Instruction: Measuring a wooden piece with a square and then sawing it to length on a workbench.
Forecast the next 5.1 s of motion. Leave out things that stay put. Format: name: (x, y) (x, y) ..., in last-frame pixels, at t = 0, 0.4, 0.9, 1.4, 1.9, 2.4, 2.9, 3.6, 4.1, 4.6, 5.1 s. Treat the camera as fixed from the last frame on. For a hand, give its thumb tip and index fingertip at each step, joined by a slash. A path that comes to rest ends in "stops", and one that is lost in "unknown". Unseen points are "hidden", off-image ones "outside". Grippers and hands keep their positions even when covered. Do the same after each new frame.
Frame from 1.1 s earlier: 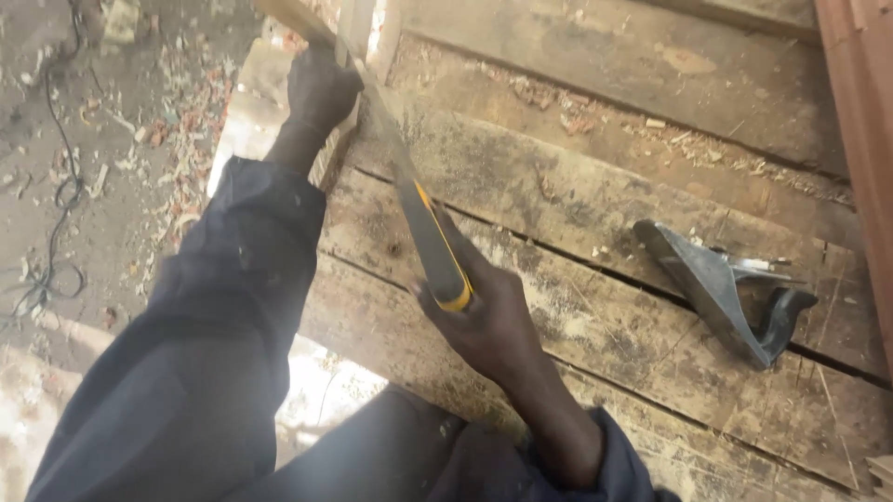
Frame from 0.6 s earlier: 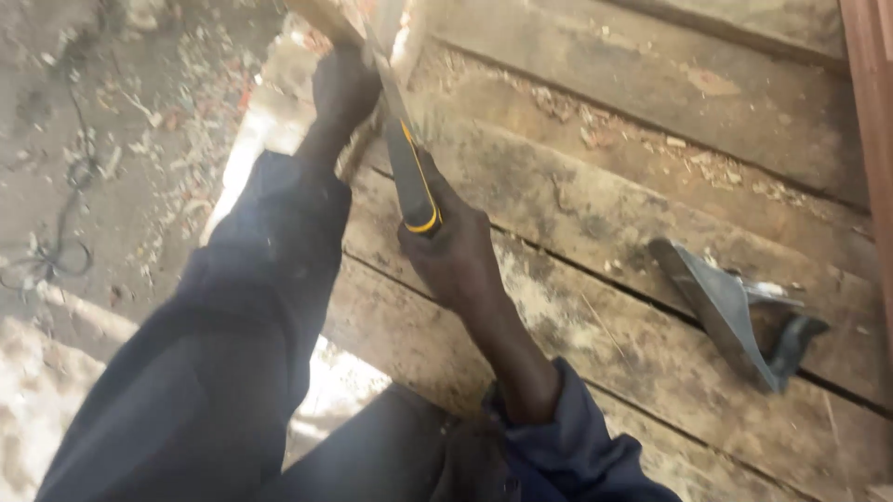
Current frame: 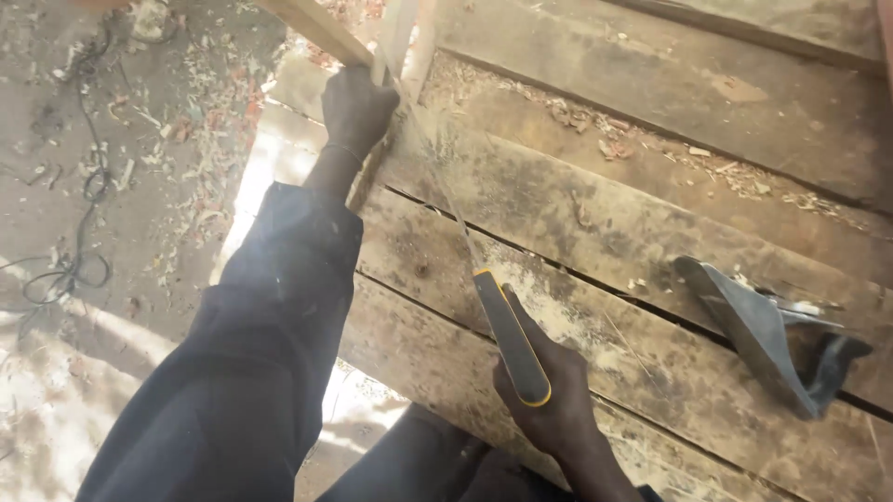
hand saw with grey and yellow handle: (473, 259) (436, 185) (424, 138) (397, 95) (389, 112) (391, 117) (385, 95) (471, 256) (454, 214) (439, 182) (413, 121)
left hand: (379, 104)/(377, 105) (380, 100)/(381, 105) (384, 93)/(376, 96) (380, 93)/(377, 102) (384, 100)/(379, 110) (382, 89)/(377, 100) (377, 87)/(371, 99) (382, 95)/(376, 104) (381, 87)/(378, 109) (384, 95)/(371, 103) (386, 82)/(368, 102)
right hand: (493, 354)/(496, 283) (460, 288)/(460, 212) (450, 255)/(448, 179) (428, 214)/(420, 136) (423, 210)/(421, 142) (428, 210)/(427, 138) (415, 181)/(411, 110) (489, 332)/(494, 267) (475, 293)/(479, 232) (460, 284)/(468, 214) (443, 229)/(446, 165)

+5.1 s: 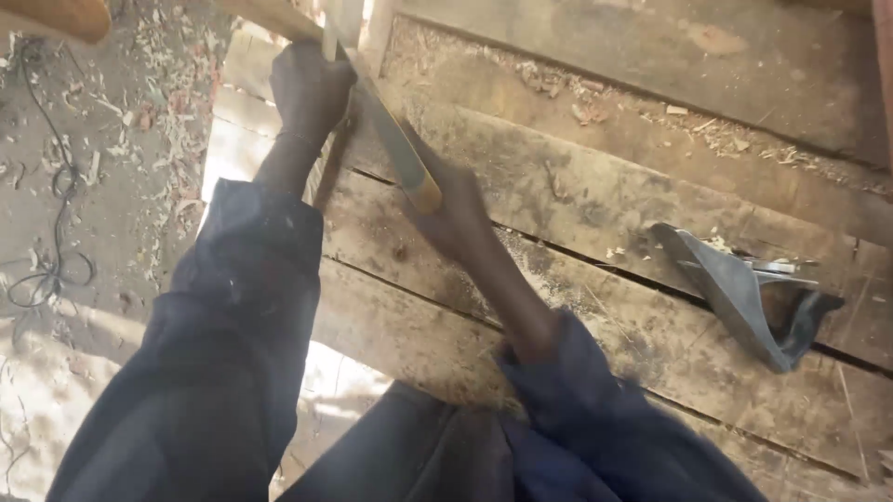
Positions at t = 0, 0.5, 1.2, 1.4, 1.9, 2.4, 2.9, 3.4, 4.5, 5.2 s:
hand saw with grey and yellow handle: (374, 106) (345, 73) (438, 244) (365, 97) (393, 153) (423, 194) (444, 219) (435, 211) (419, 158) (494, 294)
left hand: (346, 63)/(330, 86) (343, 69)/(335, 93) (344, 75)/(334, 102) (343, 80)/(338, 103) (342, 81)/(340, 102) (345, 71)/(337, 103) (344, 76)/(343, 98) (345, 80)/(347, 98) (345, 72)/(342, 88) (345, 90)/(343, 87)
right hand: (417, 218)/(414, 150) (389, 174)/(384, 101) (469, 325)/(467, 256) (393, 183)/(395, 115) (414, 217)/(423, 156) (446, 264)/(449, 203) (466, 294)/(470, 237) (460, 293)/(463, 237) (443, 243)/(447, 190) (517, 395)/(526, 331)

